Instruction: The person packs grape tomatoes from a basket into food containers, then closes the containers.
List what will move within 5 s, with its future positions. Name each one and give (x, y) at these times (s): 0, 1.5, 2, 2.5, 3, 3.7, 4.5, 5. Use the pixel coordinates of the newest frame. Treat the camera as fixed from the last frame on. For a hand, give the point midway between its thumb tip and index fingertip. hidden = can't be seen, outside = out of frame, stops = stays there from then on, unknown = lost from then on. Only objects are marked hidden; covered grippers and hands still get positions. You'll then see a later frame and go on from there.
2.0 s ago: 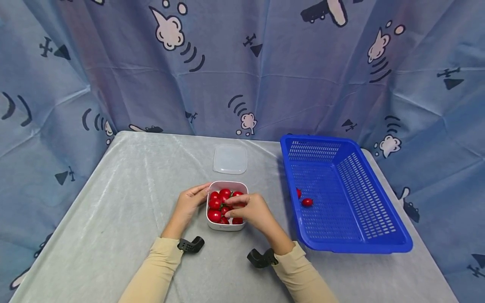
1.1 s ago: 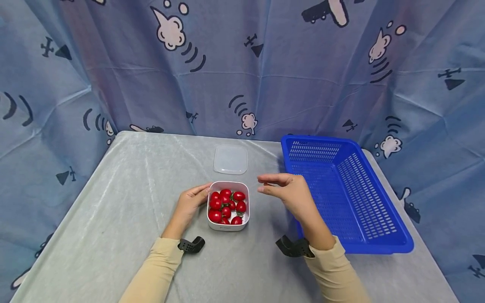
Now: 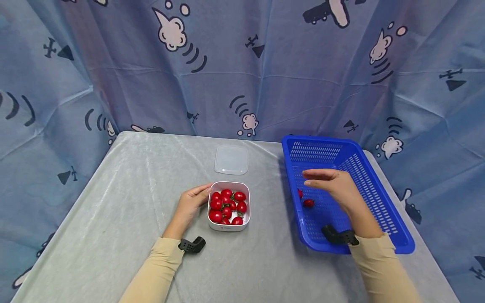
red grape tomato: (308, 203) (307, 203) (306, 177) (272, 176) (245, 189) (231, 212) stops
right hand: (312, 176) (313, 201) (314, 176) (280, 176) (252, 191) (239, 212) (282, 174) (311, 177)

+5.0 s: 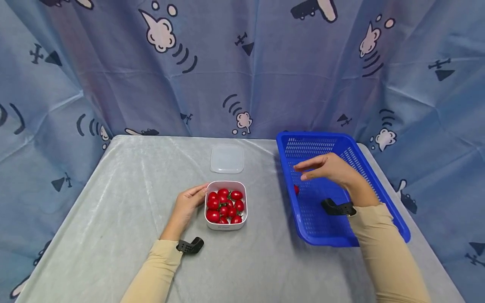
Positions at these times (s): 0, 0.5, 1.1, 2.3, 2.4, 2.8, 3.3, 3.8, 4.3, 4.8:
red grape tomato: (296, 189) (296, 189) (296, 189) (285, 168) (269, 167) (236, 173) (228, 183) (215, 189) stops
left hand: (217, 187) (217, 188) (217, 188) (216, 187) (217, 188) (217, 189) (216, 188) (216, 188) (216, 185) (206, 156)
right hand: (305, 172) (308, 178) (302, 187) (292, 163) (278, 164) (247, 170) (237, 180) (238, 187) (255, 161) (259, 150)

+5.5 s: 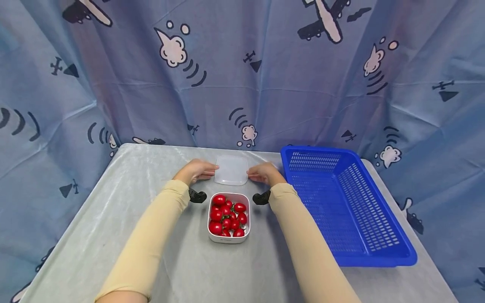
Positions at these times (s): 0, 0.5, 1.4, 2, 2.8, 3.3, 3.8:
translucent square plastic lid: (231, 170) (230, 166) (232, 162) (226, 172) (230, 195) (230, 207) (229, 214)
left hand: (225, 167) (223, 167) (221, 163) (214, 172) (218, 191) (220, 200) (219, 208)
right hand: (254, 173) (251, 170) (257, 169) (254, 172) (259, 192) (258, 204) (256, 210)

